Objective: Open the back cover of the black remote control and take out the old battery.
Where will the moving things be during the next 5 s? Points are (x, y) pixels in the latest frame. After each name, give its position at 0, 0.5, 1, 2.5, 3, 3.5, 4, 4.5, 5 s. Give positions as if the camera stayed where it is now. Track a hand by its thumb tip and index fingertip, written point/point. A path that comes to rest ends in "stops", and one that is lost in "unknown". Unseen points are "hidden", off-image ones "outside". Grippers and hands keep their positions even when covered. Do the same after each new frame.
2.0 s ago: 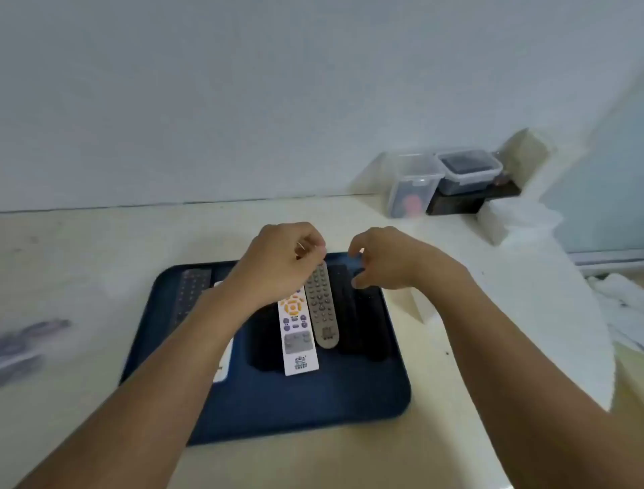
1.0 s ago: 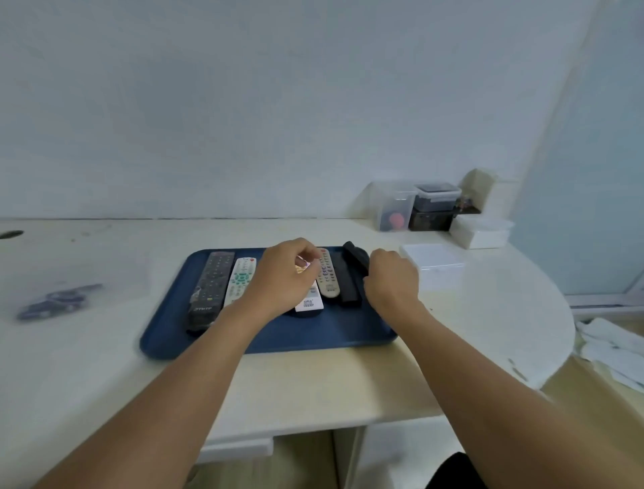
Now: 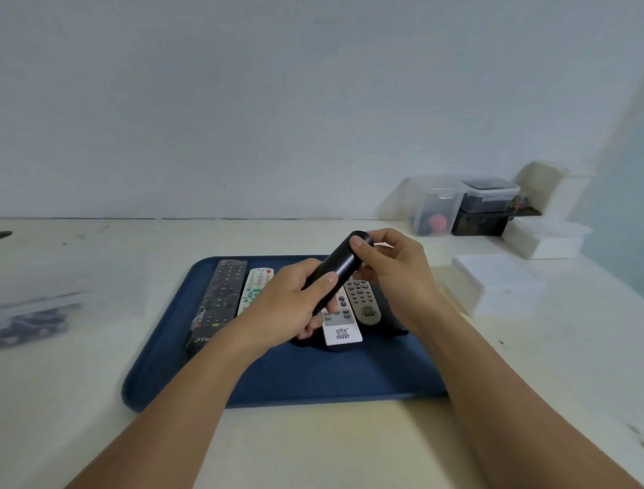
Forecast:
rounded black remote control: (333, 272) (333, 270) (340, 271) (451, 285) (451, 284) (423, 290) (359, 287) (349, 283) (349, 255)
long glossy black back cover: (345, 256) (344, 255) (349, 249) (382, 365) stops
white lidded plastic box: (497, 284) (497, 284) (497, 284) (484, 289) (495, 290) (498, 299) (504, 300) stops
purple battery: hidden hidden hidden (461, 245) (452, 242) (438, 246) (368, 245) (355, 242) (361, 236)
purple battery: hidden hidden hidden (455, 243) (446, 241) (431, 244) (361, 243) hidden hidden
left hand: (333, 274)/(340, 282) (330, 275)/(335, 283) (336, 270)/(336, 285) (463, 252)/(468, 262) (454, 249)/(461, 262) (437, 254)/(443, 259) (360, 252)/(382, 268) (354, 248)/(363, 268) (357, 248)/(357, 272)
right hand: (353, 240)/(357, 245) (344, 256)/(355, 251) (351, 250)/(363, 251) (500, 287)/(488, 263) (503, 261)/(512, 272) (489, 207)/(504, 198) (381, 236)/(382, 225) (363, 234)/(364, 224) (368, 225)/(366, 221)

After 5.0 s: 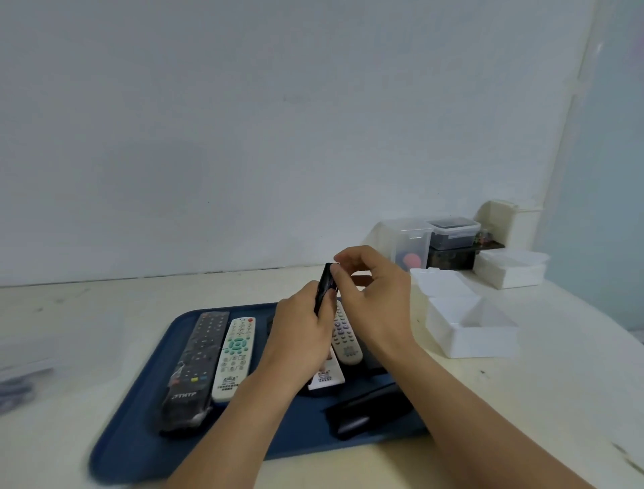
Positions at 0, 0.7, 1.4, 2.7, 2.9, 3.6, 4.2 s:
rounded black remote control: (323, 294) (326, 314) (314, 318) (294, 276) (295, 277) (299, 277) (423, 278)
purple battery: (334, 276) (341, 269) hidden (338, 301) (331, 299) (345, 283) (489, 309)
purple battery: hidden hidden (337, 285) (304, 310) (315, 304) (351, 285) (494, 310)
left hand: (331, 288)/(333, 311) (328, 281)/(337, 303) (317, 270)/(342, 297) (296, 273)/(313, 269) (299, 276)/(314, 269) (304, 276)/(314, 265) (459, 307)/(427, 292)
right hand: (339, 266)/(336, 261) (349, 258)/(356, 250) (341, 260)/(343, 287) (307, 308)/(311, 302) (306, 302)/(307, 297) (348, 280)/(340, 273) (478, 304)/(459, 303)

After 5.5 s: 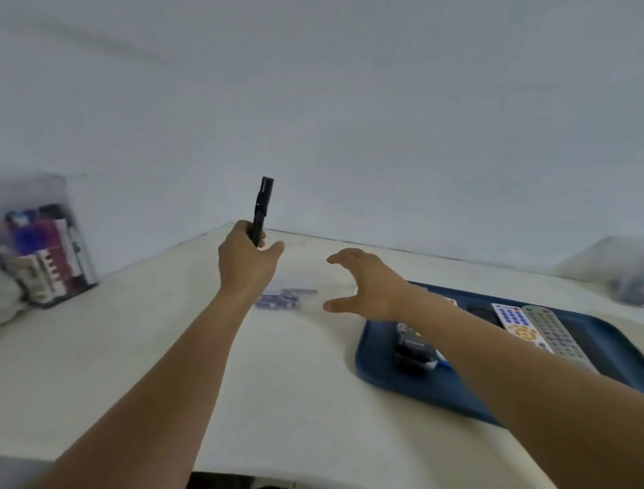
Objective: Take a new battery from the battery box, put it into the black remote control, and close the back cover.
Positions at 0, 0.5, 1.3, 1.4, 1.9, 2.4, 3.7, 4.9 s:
rounded black remote control: (259, 220) (244, 262) (251, 268) (249, 268) (255, 271) (256, 270) (243, 256) (516, 273)
clear plastic battery box: (297, 287) (302, 286) (317, 289) stops
red and black battery: hidden hidden hidden hidden hidden hidden (355, 260) (511, 296)
left hand: (279, 239)/(264, 239) (254, 250)/(262, 266) (268, 284)/(267, 282) (268, 291)/(265, 286) (274, 300)/(270, 285) (275, 298)/(270, 285) (252, 248)/(269, 261) (517, 278)/(538, 280)
right hand: (324, 305)/(327, 258) (331, 284)/(334, 271) (346, 224)/(370, 225) (350, 221)/(375, 227) (328, 257)/(331, 287) (335, 288)/(329, 290) (365, 260)/(364, 271) (519, 272)/(525, 282)

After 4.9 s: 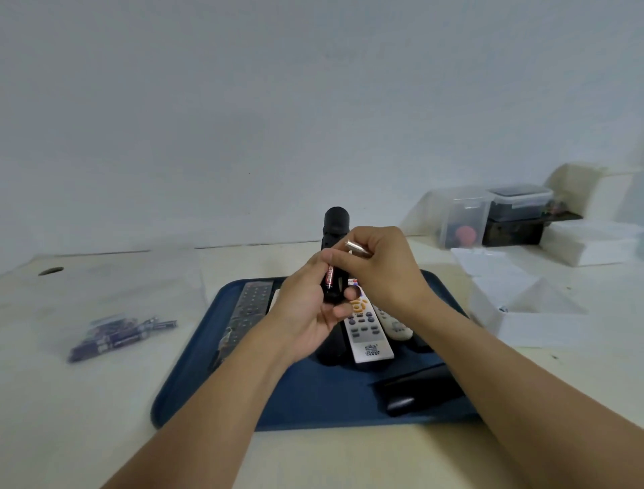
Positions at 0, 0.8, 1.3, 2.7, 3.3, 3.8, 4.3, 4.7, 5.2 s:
rounded black remote control: (334, 250) (312, 244) (315, 241) (300, 233) (307, 233) (330, 244) (342, 247) (347, 251) (341, 242)
long glossy black back cover: (421, 390) (421, 390) (421, 390) (421, 390) (421, 390) (421, 390) (421, 390) (425, 393) (426, 369)
red and black battery: (329, 277) (308, 266) (320, 272) (311, 260) (315, 260) (335, 267) (345, 272) (349, 275) (344, 280)
red and black battery: (358, 249) (373, 249) (361, 240) (321, 262) (323, 259) (344, 269) (353, 273) (358, 277) (351, 281)
left hand: (334, 256)/(356, 253) (312, 248)/(327, 247) (320, 251)/(329, 234) (300, 241)/(331, 239) (325, 258)/(333, 231) (354, 277)/(358, 244) (362, 285)/(364, 252) (361, 279)/(365, 254) (337, 249)/(357, 246)
right hand: (326, 251)/(335, 260) (369, 223)/(368, 249) (363, 223)/(353, 235) (329, 282)/(327, 275) (328, 278)/(323, 265) (344, 269)/(355, 263) (373, 277)/(382, 281) (420, 401)/(405, 374) (426, 384)/(426, 357)

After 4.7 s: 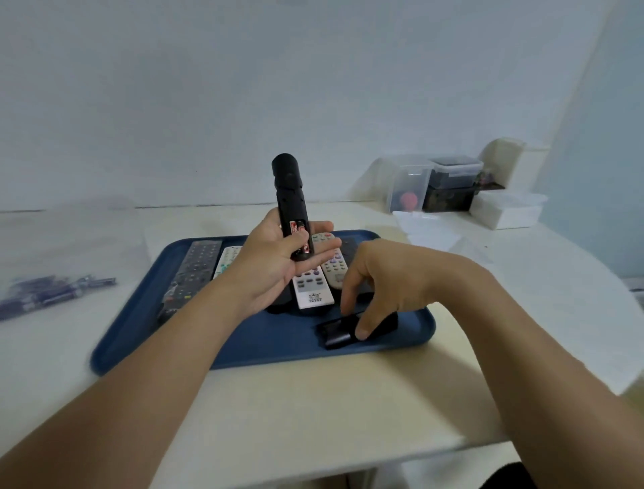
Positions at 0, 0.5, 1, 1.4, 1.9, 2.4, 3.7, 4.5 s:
rounded black remote control: (293, 207) (282, 193) (276, 192) (280, 190) (282, 192) (297, 206) (388, 249) (390, 273)
long glossy black back cover: (356, 329) (358, 309) (306, 220) (298, 223) (296, 226) (295, 239) hidden hidden
left hand: (306, 234)/(310, 211) (283, 204)/(303, 203) (280, 205)/(303, 193) (282, 205)/(305, 191) (287, 201)/(309, 194) (275, 189)/(323, 221) (354, 289)/(345, 251) (344, 286)/(340, 260)
right hand: (352, 336)/(341, 315) (358, 322)/(359, 300) (292, 214)/(304, 207) (289, 217)/(293, 208) (287, 215)/(291, 207) (288, 217)/(315, 148) (366, 240)/(387, 244) (344, 292)/(365, 270)

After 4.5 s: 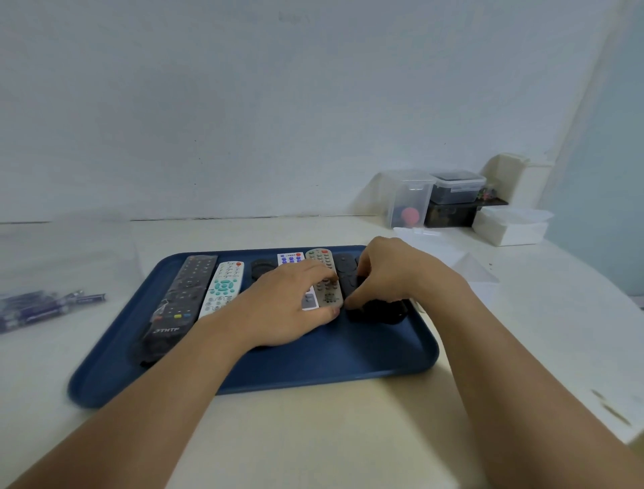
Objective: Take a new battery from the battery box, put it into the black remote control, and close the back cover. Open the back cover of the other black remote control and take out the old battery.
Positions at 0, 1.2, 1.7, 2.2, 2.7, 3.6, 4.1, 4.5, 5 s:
flat black remote control: (350, 282) (292, 221) (292, 260) (284, 256) (277, 259) (283, 262) (283, 251) (281, 234) (286, 245)
short black back cover: hidden (340, 225) (335, 240) (331, 227) (332, 349) (305, 361) stops
left hand: (342, 306)/(339, 277) (285, 220)/(330, 245) (307, 258)/(315, 273) (306, 242)/(309, 267) (295, 234)/(311, 248) (310, 235)/(326, 243) (312, 237)/(314, 259) (306, 237)/(305, 261) (305, 236)/(308, 259)
right hand: (342, 312)/(365, 288) (337, 219)/(327, 215) (322, 256)/(321, 241) (319, 234)/(321, 218) (328, 339)/(321, 336) (319, 223)/(328, 211) (316, 222)/(324, 213) (315, 212)/(317, 213) (316, 211)/(322, 209)

